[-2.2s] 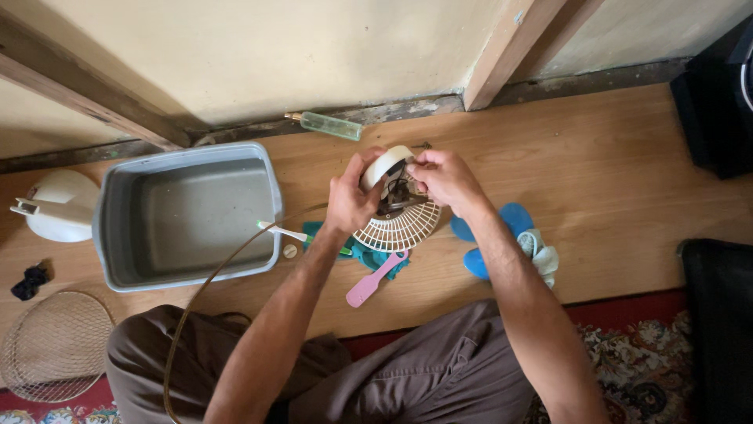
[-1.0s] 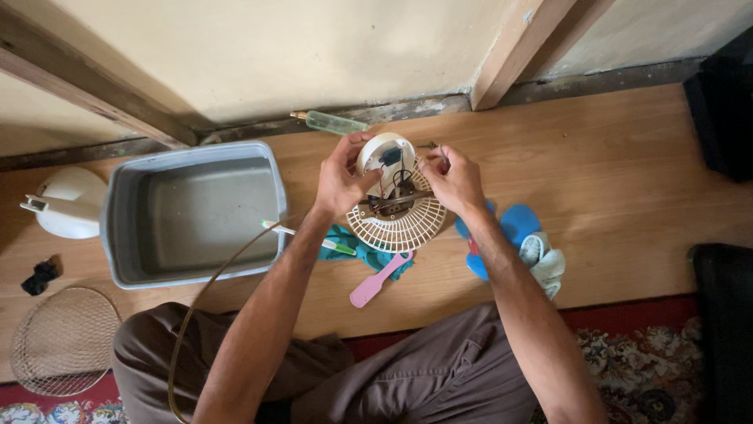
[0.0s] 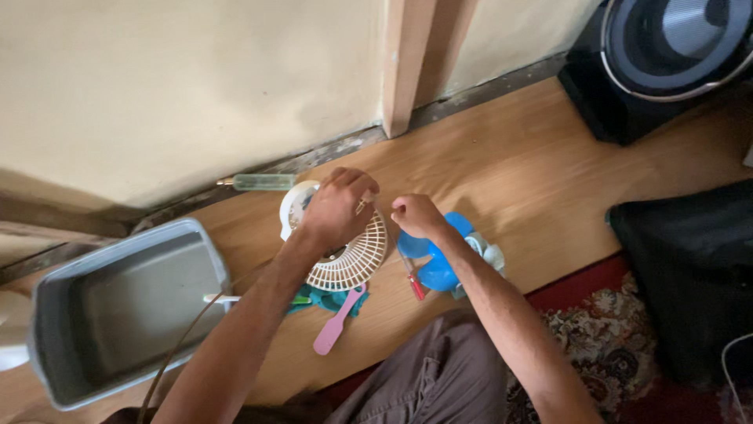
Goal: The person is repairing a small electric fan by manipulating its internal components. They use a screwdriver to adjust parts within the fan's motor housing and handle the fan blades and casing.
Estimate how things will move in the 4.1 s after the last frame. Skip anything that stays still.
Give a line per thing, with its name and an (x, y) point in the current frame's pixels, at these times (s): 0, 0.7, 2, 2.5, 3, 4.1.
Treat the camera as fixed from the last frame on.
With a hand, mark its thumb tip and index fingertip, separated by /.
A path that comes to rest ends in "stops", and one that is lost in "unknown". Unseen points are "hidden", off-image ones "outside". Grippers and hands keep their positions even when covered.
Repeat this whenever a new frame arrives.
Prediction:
red-handled screwdriver: (405, 266) (405, 266) (405, 266) (405, 266) (405, 266) (391, 206)
left hand: (368, 206)/(373, 190) (441, 193)/(445, 174) (449, 176)/(447, 154) (437, 155)/(436, 149) (412, 166)/(406, 164) (349, 177)/(345, 172)
right hand: (394, 215)/(396, 208) (474, 171)/(474, 166) (455, 144)/(456, 142) (445, 154)/(438, 158) (396, 208)/(400, 211) (393, 178)/(390, 194)

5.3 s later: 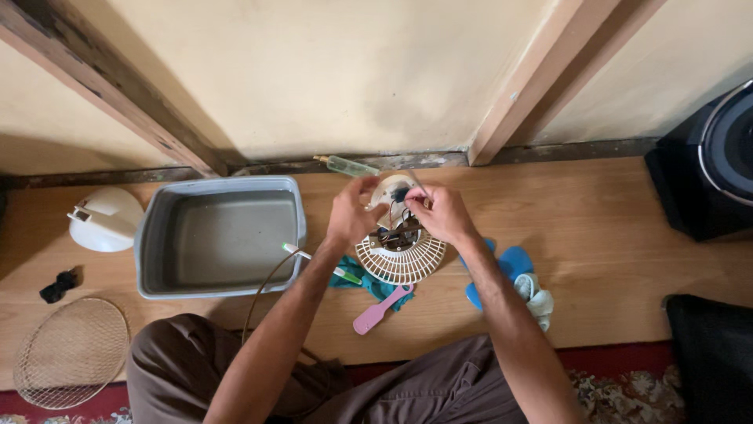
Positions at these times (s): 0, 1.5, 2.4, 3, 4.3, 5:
red-handled screwdriver: (442, 219) (424, 205) (417, 211) (420, 208) (441, 213) (399, 236)
left hand: (386, 205)/(375, 178) (390, 203)/(385, 194) (392, 203)/(384, 190) (393, 202)/(385, 191) (384, 206)/(367, 178) (372, 205)/(377, 214)
right hand: (408, 202)/(409, 198) (401, 202)/(398, 201) (405, 206)/(398, 201) (404, 204)/(394, 199) (413, 204)/(420, 199) (400, 241)/(400, 227)

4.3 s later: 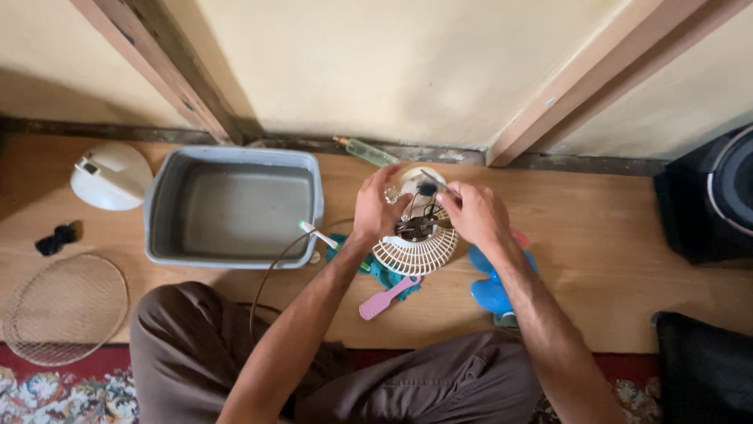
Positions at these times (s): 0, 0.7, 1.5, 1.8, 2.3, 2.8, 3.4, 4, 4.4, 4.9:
red-handled screwdriver: (473, 208) (432, 224) (463, 236) (463, 231) (460, 229) (462, 230) (459, 229) (451, 230) stops
left hand: (411, 195)/(397, 164) (404, 192)/(406, 202) (415, 191)/(408, 152) (417, 181)/(413, 149) (416, 180)/(413, 155) (418, 182)/(416, 154) (416, 183)/(415, 155) (414, 181)/(411, 156) stops
right hand: (441, 196)/(448, 192) (430, 232)/(430, 218) (464, 250)/(457, 226) (459, 247)/(457, 228) (461, 248)/(459, 224) (463, 253)/(463, 226) (461, 252)/(461, 224) (450, 246)/(458, 224) (458, 237)/(458, 229) (448, 229)/(446, 224)

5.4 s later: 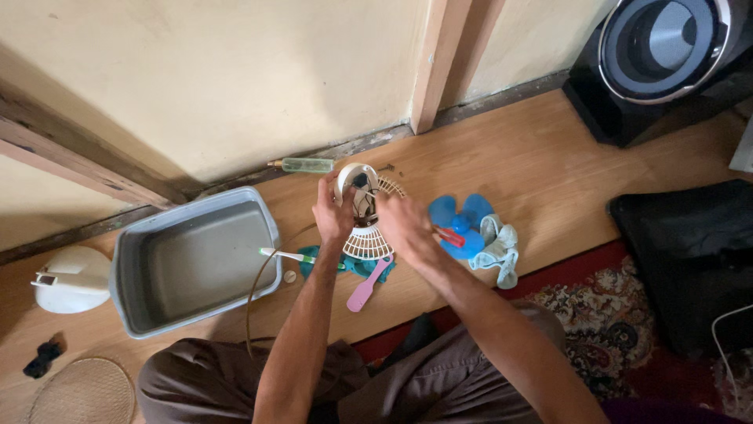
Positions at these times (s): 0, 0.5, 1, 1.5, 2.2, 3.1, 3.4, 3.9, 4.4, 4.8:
red-handled screwdriver: (412, 216) (413, 222) (416, 221) (419, 225) (431, 219) (430, 219) (433, 228) (429, 222) (444, 208) (459, 202)
left hand: (353, 186)/(336, 171) (352, 186)/(337, 173) (352, 190)/(338, 176) (353, 192)/(340, 180) (354, 193)/(342, 183) (352, 193)/(342, 184) (356, 196)/(344, 185) (357, 197)/(346, 186) (360, 197)/(343, 180) (364, 193)/(354, 182)
right hand: (389, 204)/(388, 198) (376, 204)/(370, 189) (373, 198)/(371, 195) (371, 199)/(369, 197) (374, 202)/(370, 194) (371, 204)/(369, 197) (370, 198)/(371, 198) (370, 198)/(372, 200) (389, 178)/(395, 178) (405, 187)/(398, 179)

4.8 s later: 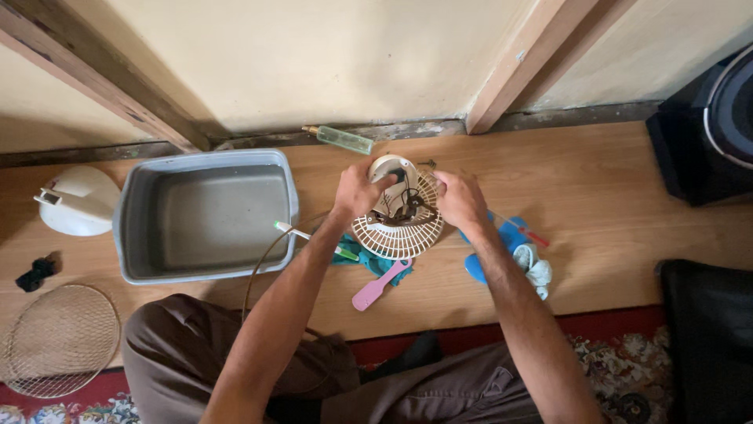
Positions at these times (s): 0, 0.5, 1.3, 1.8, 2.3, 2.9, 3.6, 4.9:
white fan motor housing with rear grille: (398, 208) (404, 208) (399, 205) (392, 207) (385, 215) (387, 217) (380, 219) (380, 219)
red-handled screwdriver: (493, 214) (505, 183) stops
small round white knob: (295, 250) (295, 250) (295, 250) (295, 250) (295, 250) (295, 250) hidden (338, 264)
teal cloth: (372, 260) (372, 260) (372, 260) (372, 260) (372, 260) (372, 260) (339, 244) (347, 252)
left hand: (394, 179)/(386, 164) (398, 192)/(391, 168) (395, 204)/(389, 182) (404, 238)/(389, 194) (393, 206)/(390, 197) (381, 219)/(381, 215) (330, 277)/(318, 251) (334, 263)/(336, 256)
right hand: (439, 182)/(433, 172) (465, 200)/(451, 184) (425, 183)/(436, 196) (423, 195)/(416, 194) (417, 202)/(413, 194) (421, 205)/(434, 187) (352, 263)/(352, 257) (355, 258)/(347, 252)

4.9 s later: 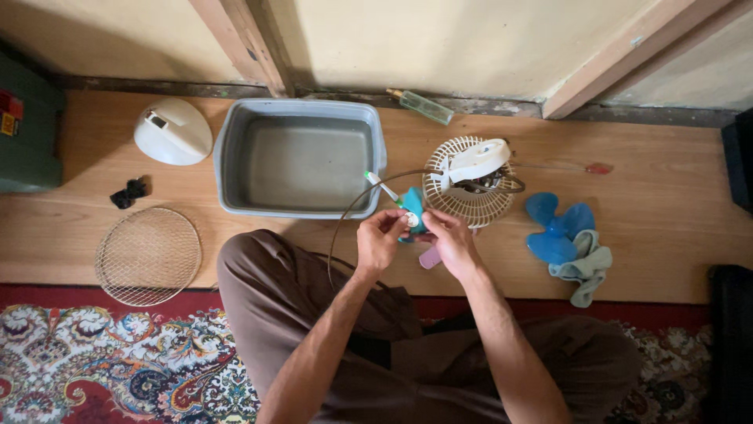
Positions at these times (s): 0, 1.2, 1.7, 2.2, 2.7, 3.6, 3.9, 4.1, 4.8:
white fan motor housing with rear grille: (471, 178) (471, 178) (471, 178) (471, 178) (471, 178) (471, 178) (467, 174) (471, 170) (480, 161)
small round white knob: (412, 219) (437, 208) (436, 206) (428, 208) (423, 206) (418, 193) (432, 178) (447, 168) (488, 144)
teal cloth: (413, 212) (431, 213) (430, 225) (433, 213) (422, 199) (425, 231) stops
left hand: (406, 219)/(406, 213) (434, 213)/(434, 208) (427, 213)/(434, 197) (412, 205)/(425, 193) (413, 205)/(423, 191) (410, 195)/(413, 185) (426, 180)/(426, 172) (442, 171)/(442, 163) (483, 151)/(476, 138)
right hand: (429, 216)/(418, 210) (444, 205)/(446, 195) (446, 206)/(446, 196) (445, 207)/(445, 197) (433, 211)/(432, 194) (459, 203)/(463, 197) (509, 150)/(504, 156) (494, 150)/(489, 162) (505, 166)/(499, 157)

